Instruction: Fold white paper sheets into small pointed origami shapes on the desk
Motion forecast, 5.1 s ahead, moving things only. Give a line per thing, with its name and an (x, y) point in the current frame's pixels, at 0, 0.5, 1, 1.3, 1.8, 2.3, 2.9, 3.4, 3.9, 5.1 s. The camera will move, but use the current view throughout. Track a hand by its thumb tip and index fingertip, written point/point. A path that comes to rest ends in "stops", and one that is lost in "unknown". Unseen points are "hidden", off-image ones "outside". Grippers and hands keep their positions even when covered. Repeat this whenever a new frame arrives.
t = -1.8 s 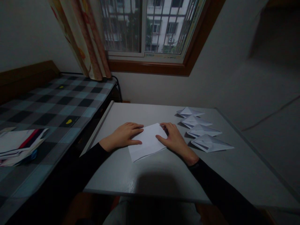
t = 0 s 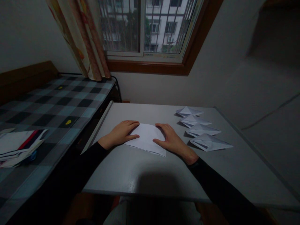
white origami paper sheet: (146, 138) (148, 140) (148, 137) (146, 134) (145, 134) (144, 134) (147, 127) (148, 135) (150, 141) (149, 137)
left hand: (139, 137)/(140, 125) (138, 132)/(141, 130) (140, 139)/(142, 132) (144, 146)/(145, 136) (136, 147)/(143, 145) (140, 155)/(141, 141) (140, 139)/(142, 139) (135, 123)/(131, 125) (143, 144)/(148, 132) (142, 143)/(143, 126)
right hand: (154, 139)/(154, 126) (159, 135)/(157, 125) (161, 135)/(157, 135) (160, 136)/(154, 137) (163, 134)/(153, 129) (156, 134)/(151, 131) (156, 135)/(152, 134) (163, 123)/(166, 118) (157, 132)/(154, 124) (161, 132)/(159, 121)

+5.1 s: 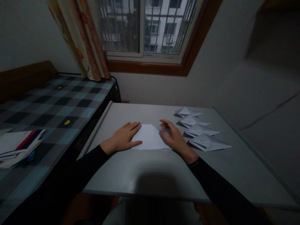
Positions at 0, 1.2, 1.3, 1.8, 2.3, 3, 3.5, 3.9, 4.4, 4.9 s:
left hand: (142, 143)/(143, 127) (142, 141)/(140, 122) (143, 138)/(139, 119) (145, 144)/(150, 130) (146, 152)/(149, 131) unknown
right hand: (160, 132)/(159, 121) (159, 153)/(159, 132) (158, 153)/(159, 132) (152, 150)/(154, 129) (152, 135)/(145, 124) (149, 146)/(147, 128) (154, 144)/(150, 135) (159, 136)/(153, 130) (147, 151)/(145, 134) (158, 136)/(154, 127)

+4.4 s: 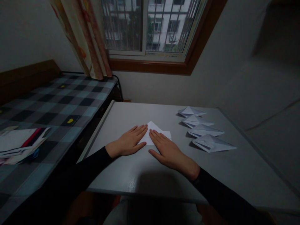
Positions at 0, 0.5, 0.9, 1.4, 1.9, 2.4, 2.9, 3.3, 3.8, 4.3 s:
left hand: (146, 144)/(149, 129) (143, 134)/(146, 129) (142, 134)/(143, 123) (139, 133)/(142, 132) (135, 133)/(137, 135) (137, 132)/(138, 131) (141, 135)/(139, 137) (149, 148)/(148, 131) (147, 146)/(144, 128) (136, 127)/(137, 125)
right hand: (149, 152)/(148, 133) (161, 136)/(157, 126) (160, 136)/(158, 124) (167, 134)/(161, 133) (165, 136)/(159, 136) (164, 134)/(160, 130) (163, 136)/(158, 136) (156, 145)/(153, 130) (160, 138)/(162, 125) (165, 131)/(161, 127)

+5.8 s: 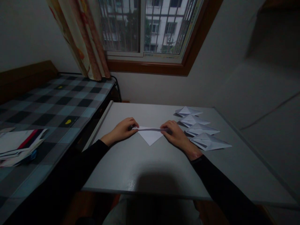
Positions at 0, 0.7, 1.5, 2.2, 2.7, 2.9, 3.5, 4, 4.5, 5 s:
white origami paper sheet: (150, 134) (150, 136) (150, 125) (149, 126) (149, 126) (149, 126) (148, 126) (148, 128) (147, 129) (151, 131)
left hand: (138, 130)/(138, 128) (140, 137)/(139, 130) (137, 127)/(135, 129) (143, 140)/(142, 126) (144, 144)/(145, 126) (143, 139)/(145, 126) (141, 132)/(142, 129) (140, 131)/(143, 129) (145, 133)/(139, 119) (141, 131)/(143, 126)
right hand: (163, 132)/(160, 129) (158, 140)/(158, 134) (163, 130)/(161, 125) (157, 139)/(156, 126) (155, 141)/(154, 126) (156, 139)/(154, 125) (154, 132)/(152, 128) (153, 132)/(150, 130) (156, 129)/(150, 126) (162, 125)/(157, 124)

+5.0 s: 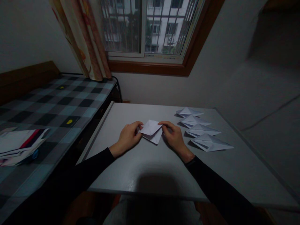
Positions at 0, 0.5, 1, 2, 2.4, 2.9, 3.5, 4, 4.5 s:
white origami paper sheet: (151, 131) (151, 128) (151, 129) (150, 133) (150, 136) (150, 137) (150, 136) stops
left hand: (142, 132)/(143, 127) (140, 127)/(142, 127) (142, 127)/(142, 126) (144, 139)/(145, 134) (143, 133)/(144, 132) (144, 138)/(151, 131) (145, 141)/(150, 129) (144, 135)/(147, 127) (145, 132)/(145, 129)
right hand: (163, 126)/(158, 125) (162, 127)/(159, 128) (161, 128)/(158, 128) (161, 138)/(155, 134) (158, 133)/(156, 131) (156, 135)/(148, 128) (154, 137)/(153, 126) (156, 134)/(152, 128) (157, 132)/(156, 127)

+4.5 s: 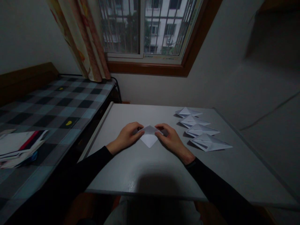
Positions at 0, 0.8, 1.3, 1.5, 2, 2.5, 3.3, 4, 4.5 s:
left hand: (144, 132)/(144, 130) (141, 134)/(144, 133) (142, 134)/(145, 129) (141, 137)/(146, 137) (146, 150)/(151, 134) (147, 143)/(151, 135) (148, 139)/(148, 135) (149, 142)/(146, 138) (149, 144)/(147, 139)
right hand: (156, 133)/(155, 128) (157, 135)/(154, 133) (157, 135)/(153, 127) (158, 137)/(150, 137) (148, 149)/(147, 131) (154, 140)/(151, 130) (153, 139)/(154, 138) (151, 148)/(148, 138) (152, 145)/(149, 140)

